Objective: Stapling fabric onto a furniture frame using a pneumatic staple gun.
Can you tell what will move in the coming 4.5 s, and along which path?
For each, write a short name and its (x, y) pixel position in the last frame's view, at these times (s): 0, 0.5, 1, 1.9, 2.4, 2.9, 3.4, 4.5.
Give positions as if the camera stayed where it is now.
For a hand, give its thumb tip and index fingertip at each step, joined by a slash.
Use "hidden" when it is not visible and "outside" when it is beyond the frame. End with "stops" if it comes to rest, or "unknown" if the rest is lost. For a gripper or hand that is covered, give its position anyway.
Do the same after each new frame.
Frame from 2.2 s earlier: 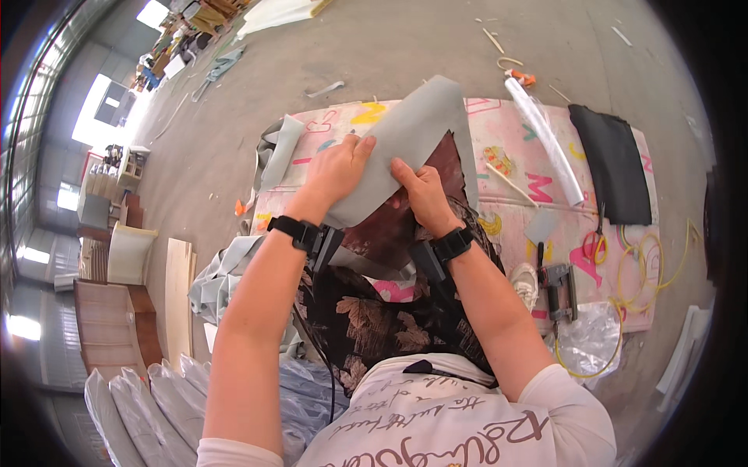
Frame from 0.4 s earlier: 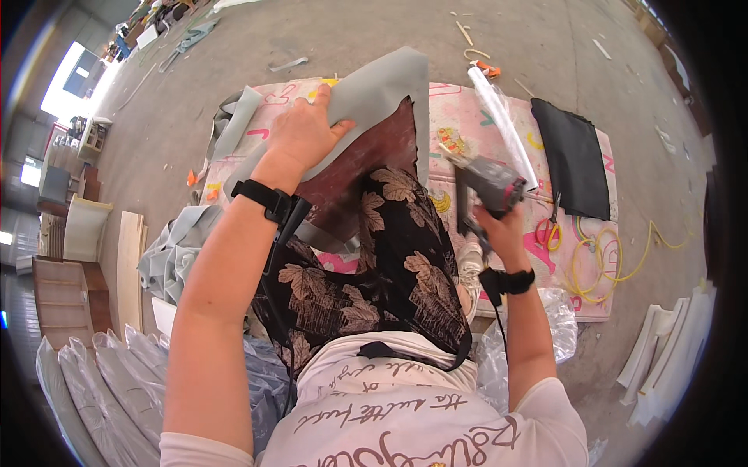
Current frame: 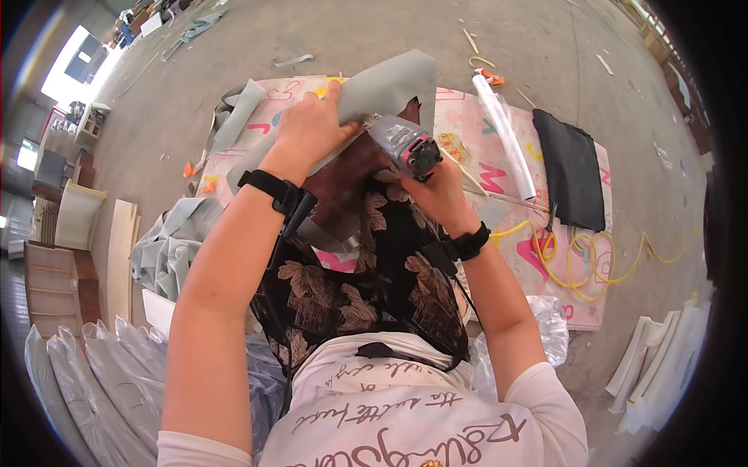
wooden panel covered in gray fabric: (351, 152) (341, 144) (331, 149) (349, 135) (374, 133) (366, 140) (365, 138) (338, 142)
gray pneumatic staple gun: (404, 146) (394, 147) (363, 174) (421, 180) (470, 183) (476, 117) (465, 129) (479, 205)
left hand: (356, 125)/(333, 84) (331, 162)/(320, 107) (319, 171)/(319, 165) (334, 131)/(322, 132) (397, 67)/(368, 75) (409, 85)/(379, 63) (406, 85)/(377, 61) (286, 133)/(280, 121)
right hand: (405, 178)/(405, 153) (402, 178)/(402, 153) (390, 193)/(381, 162) (438, 202)/(430, 167) (458, 214)/(464, 190) (438, 149)/(438, 138) (428, 159)/(430, 149) (477, 226)/(482, 211)

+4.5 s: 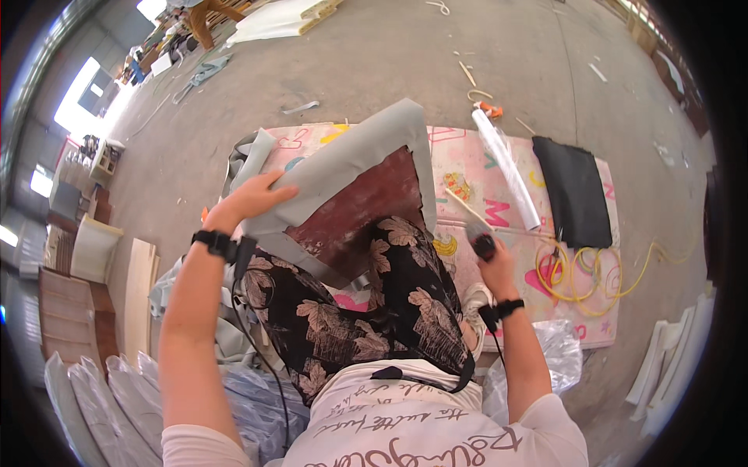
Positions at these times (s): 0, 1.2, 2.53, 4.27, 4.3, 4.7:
wooden panel covered in gray fabric: (345, 193) (330, 211) (341, 197) (338, 200) stops
gray pneumatic staple gun: (480, 239) (503, 314) stops
left hand: (296, 188)/(290, 174) (296, 259)/(280, 222) (295, 217)/(286, 188) (297, 240)/(283, 205) stops
right hand: (483, 258)/(486, 243) (318, 229)/(321, 242) (310, 229)/(312, 246) (324, 235)/(323, 248) (324, 234)/(323, 248) (313, 230)/(321, 245)

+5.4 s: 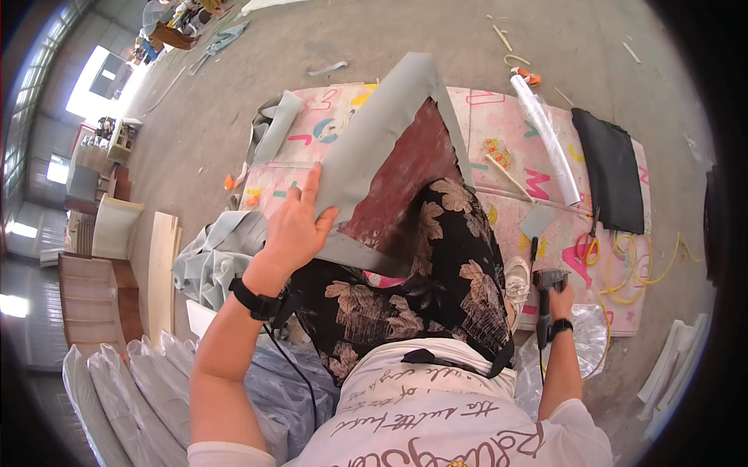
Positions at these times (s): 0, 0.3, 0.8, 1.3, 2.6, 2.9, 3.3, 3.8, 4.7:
wooden panel covered in gray fabric: (388, 166) (393, 169) (386, 173) (380, 166) (372, 172) (373, 173) (370, 183) (401, 179) (470, 202)
gray pneumatic staple gun: (548, 292) (551, 286) (549, 236) (388, 226) (367, 252) (360, 252) (540, 201) (549, 303) hidden
left hand: (330, 211)/(313, 167) (326, 212)/(340, 175) (337, 210)/(355, 189) (342, 210)/(358, 185) (325, 222)/(315, 166) (322, 220)/(311, 163) (337, 230)/(304, 195) (380, 251)/(340, 211) (472, 360)/(479, 359)
right hand: (550, 288)/(563, 278) (542, 301)/(552, 293) (545, 245)/(547, 243) (411, 236)/(406, 223) (387, 270)/(382, 258) (379, 270)/(377, 264) (544, 210)/(545, 203) (560, 278)/(567, 272) (546, 136)/(519, 162)

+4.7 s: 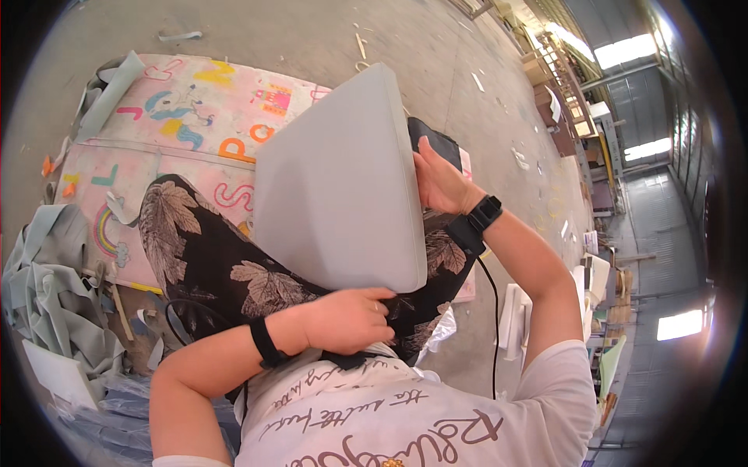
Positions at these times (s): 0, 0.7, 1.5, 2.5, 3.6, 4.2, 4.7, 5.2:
wooden panel covered in gray fabric: (345, 187) (354, 181) (383, 137) (402, 136) (432, 128) (418, 126) (379, 128) (377, 124)
left hand: (375, 337)/(381, 334) (360, 274)/(367, 218) (357, 135)/(369, 72) (350, 118)/(373, 72) (451, 166)/(464, 164) (453, 158)/(470, 136) (412, 135)/(447, 104) (330, 128)/(325, 75)
right hand: (423, 135)/(385, 154) (477, 194)/(414, 197) (446, 174)/(454, 117) (444, 172)/(455, 162) (451, 172)/(460, 168) (423, 174)/(448, 155) (400, 188)/(431, 166) (425, 148)/(454, 113)

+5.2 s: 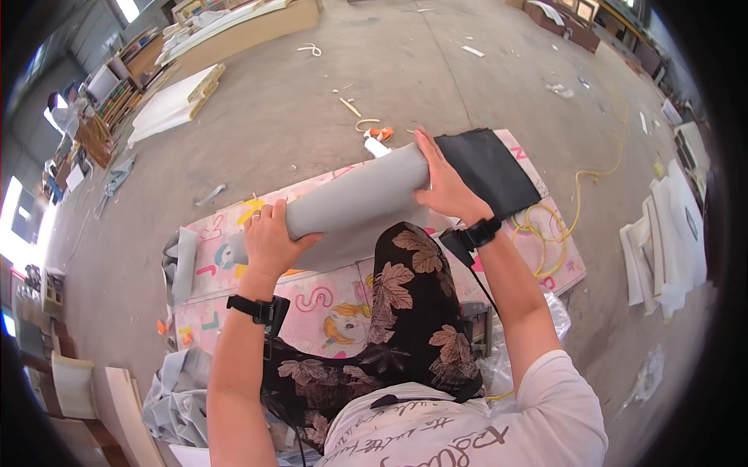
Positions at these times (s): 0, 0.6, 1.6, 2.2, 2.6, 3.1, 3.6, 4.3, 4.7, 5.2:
wooden panel covered in gray fabric: (348, 210) (347, 215) (270, 260) (304, 258) (309, 268) (312, 249) (295, 277) (261, 330) (273, 319) (275, 342)
left hand: (317, 237)/(286, 203) (320, 237)/(288, 207) (218, 304)/(183, 287) (214, 295)/(217, 286) (194, 305)/(216, 288) (225, 268)/(215, 256) (264, 218)/(243, 206) (182, 244)/(190, 233) (225, 239)/(230, 233) (220, 261)/(226, 250)
right hand: (409, 194)/(410, 144) (451, 222)/(463, 181) (369, 225)/(357, 190) (402, 229)/(389, 193) (395, 231)/(378, 195) (370, 196)/(350, 159) (322, 256)/(307, 209) (289, 416)/(311, 400) (249, 369)/(273, 371) (238, 263)/(238, 260)

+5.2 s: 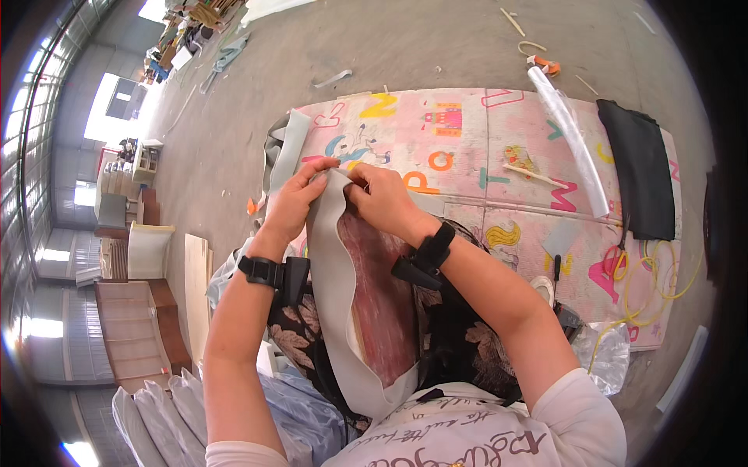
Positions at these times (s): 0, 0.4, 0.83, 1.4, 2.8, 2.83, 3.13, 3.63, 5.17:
wooden panel covered in gray fabric: (365, 292) (363, 281) (365, 277) (365, 275) (357, 284) (358, 284) (358, 282) (357, 277) (363, 289)
left hand: (324, 178)/(335, 164) (334, 176)/(342, 166) (339, 175)/(344, 166) (349, 175)/(344, 172) (341, 179)/(341, 172) (341, 182)/(342, 175) (342, 180)/(341, 176) (340, 188)/(342, 182) (342, 169)/(336, 158)
right hand: (347, 185)/(349, 178) (360, 172)/(363, 190) (351, 175)/(363, 192) (353, 178)/(365, 193) (353, 175)/(358, 192) (351, 176)/(357, 192) (347, 178)/(357, 193) (348, 175)/(352, 178) (356, 171)/(359, 182)

